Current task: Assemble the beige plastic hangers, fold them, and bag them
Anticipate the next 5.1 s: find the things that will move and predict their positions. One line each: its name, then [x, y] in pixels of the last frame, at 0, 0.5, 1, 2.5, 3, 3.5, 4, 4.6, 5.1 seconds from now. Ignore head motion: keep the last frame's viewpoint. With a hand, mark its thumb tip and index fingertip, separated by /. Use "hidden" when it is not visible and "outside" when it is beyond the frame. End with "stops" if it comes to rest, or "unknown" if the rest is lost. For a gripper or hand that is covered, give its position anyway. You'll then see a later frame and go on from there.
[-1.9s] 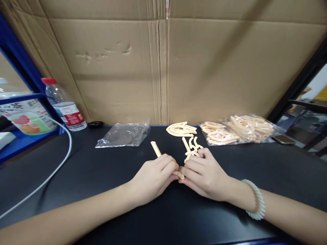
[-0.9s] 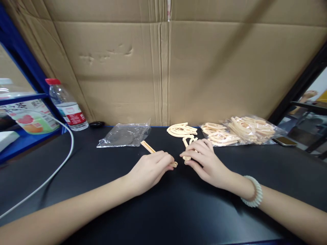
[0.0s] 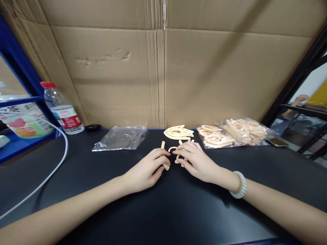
beige curved hanger arm: [163, 153] [162, 151] [161, 146] stops
beige folding hanger body: [178, 130] [178, 130] [178, 130] [178, 130] [178, 130] [178, 130] [177, 129] [182, 124] [175, 161]
left hand: [162, 166]/[170, 170] [166, 173]/[171, 169] [165, 171]/[170, 162] [165, 170]/[170, 161] [164, 170]/[169, 162] [164, 170]/[171, 165] [163, 172]/[171, 167] [162, 170]/[172, 161] [165, 161]/[167, 155]
right hand: [179, 160]/[173, 156] [179, 169]/[172, 161] [183, 161]/[181, 160] [192, 155]/[191, 154] [194, 151]/[192, 148] [193, 135]/[190, 130] [185, 133]/[185, 131] [194, 126]/[189, 123] [189, 156]/[184, 154]

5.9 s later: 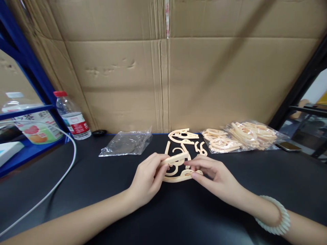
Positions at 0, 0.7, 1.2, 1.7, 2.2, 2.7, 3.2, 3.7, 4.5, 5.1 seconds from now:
beige folding hanger body: [177, 169] [169, 165] [168, 196] [166, 201] [166, 208] [166, 207] [167, 206] [162, 185] [163, 181] [165, 179]
small beige hanger extension: hidden [196, 139] [202, 155] [203, 164] [208, 178] [208, 180] [211, 186] [214, 136] [198, 149] [199, 159]
left hand: [166, 164]/[171, 163] [161, 159]/[163, 165] [179, 176]/[182, 183] [187, 181]/[186, 190] [188, 184]/[183, 200] [187, 183]/[180, 199] [187, 182]/[181, 198] [181, 167]/[185, 174] [176, 162]/[180, 162] [173, 161]/[178, 158]
right hand: [190, 172]/[185, 169] [197, 155]/[199, 152] [189, 173]/[195, 172] [187, 178]/[187, 181] [192, 179]/[190, 191] [193, 179]/[188, 191] [194, 181]/[187, 191] [204, 145]/[201, 147] [201, 149]/[201, 150] [195, 168]/[190, 159]

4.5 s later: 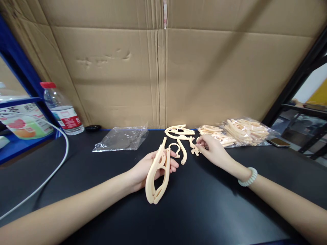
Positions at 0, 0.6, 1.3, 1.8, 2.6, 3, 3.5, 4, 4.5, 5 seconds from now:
beige folding hanger body: [158, 175] [161, 174] [168, 174] [162, 165] [161, 166] [161, 165] [161, 165] [165, 169] [170, 170] [168, 160]
small beige hanger extension: [194, 145] [194, 154] [192, 149] stops
beige curved hanger arm: hidden hidden hidden [197, 160] [194, 158] [187, 148] [187, 151] stops
beige hanger hook: hidden hidden hidden [174, 159] [171, 160] [171, 160] [171, 160] [176, 164] [183, 172] [179, 187]
left hand: [172, 157]/[176, 157] [169, 156]/[174, 153] [174, 158]/[174, 168] [166, 154]/[168, 166] [165, 150]/[164, 162] [163, 150]/[163, 161] [163, 150]/[163, 161] [169, 154]/[169, 163] [175, 164]/[179, 157] [169, 161]/[172, 160]
right hand: [197, 145]/[197, 146] [190, 163]/[186, 155] [177, 189]/[178, 188] [183, 169]/[185, 175] [191, 161]/[189, 165] [191, 159]/[185, 163] [192, 160]/[185, 162] [185, 175]/[177, 174] [184, 183]/[179, 173] [189, 165]/[181, 156]

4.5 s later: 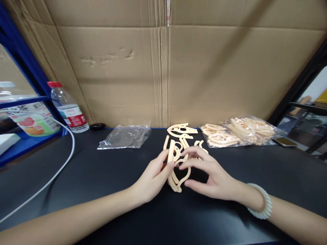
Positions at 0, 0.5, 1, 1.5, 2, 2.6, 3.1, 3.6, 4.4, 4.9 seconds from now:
beige folding hanger body: [173, 168] [171, 158] [168, 155] [169, 158] [177, 167] [180, 173] [167, 172] [156, 168] [167, 172] [174, 165]
small beige hanger extension: hidden [178, 166] [176, 163] [199, 165] [203, 186] [198, 186] [197, 169] [198, 145] stops
beige hanger hook: [186, 170] [182, 185] [183, 183] [176, 180] hidden hidden [162, 193] [168, 168] [179, 164] [189, 172]
left hand: [178, 161]/[182, 155] [172, 159]/[175, 158] [169, 155]/[171, 150] [170, 158]/[172, 157] [176, 170]/[180, 167] [175, 174]/[178, 175] [173, 164]/[174, 171] [161, 149]/[164, 147] [169, 154]/[167, 150] [172, 165]/[176, 144]
right hand: [187, 180]/[182, 171] [192, 163]/[184, 154] [198, 173]/[183, 145] [194, 152]/[191, 146] [184, 169]/[188, 182] [183, 176]/[194, 192] [189, 167]/[196, 183] [205, 147]/[196, 149] [183, 192]/[175, 179] [188, 177]/[186, 175]

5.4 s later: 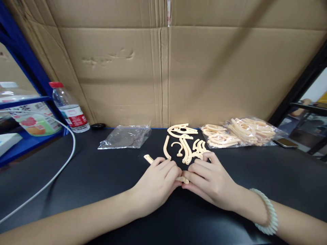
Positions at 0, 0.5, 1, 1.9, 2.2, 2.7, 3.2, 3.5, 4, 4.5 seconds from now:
beige folding hanger body: [161, 167] [162, 167] [165, 166] [163, 164] [163, 164] [160, 159] [156, 146] [161, 150] [160, 147] [158, 145]
beige hanger hook: [186, 178] [186, 180] [186, 184] [186, 178] [185, 181] [188, 175] [193, 157] [191, 155] [177, 149] [175, 149]
left hand: [181, 178]/[180, 184] [181, 181]/[179, 189] [178, 182]/[178, 192] [180, 180]/[178, 183] [183, 181]/[176, 184] [179, 179]/[176, 188] [156, 155]/[166, 158] [154, 157]/[166, 162] [168, 163]/[171, 160] [165, 161]/[169, 162]
right hand: [186, 181]/[186, 180] [183, 187]/[187, 189] [182, 192]/[187, 194] [183, 184]/[188, 183] [182, 185]/[187, 182] [183, 179]/[187, 180] [191, 161]/[189, 158] [190, 158]/[187, 156] [177, 160]/[174, 155] [196, 159]/[190, 144]

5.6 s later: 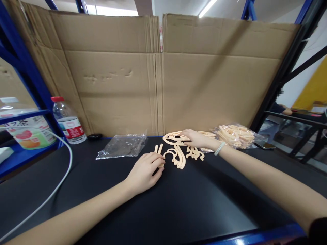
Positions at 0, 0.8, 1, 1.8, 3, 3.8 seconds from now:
beige folding hanger: [176, 138] [174, 139] [173, 138] [170, 144] [160, 168] [166, 177]
left hand: [161, 167]/[164, 168] [162, 169]/[166, 171] [162, 169]/[165, 171] [157, 158]/[158, 145] [160, 160]/[159, 165] [174, 180]/[176, 174]
right hand: [183, 142]/[178, 136] [180, 145]/[173, 133] [176, 142]/[174, 136] [184, 140]/[177, 137] [180, 166]/[180, 171] [180, 166]/[183, 167]

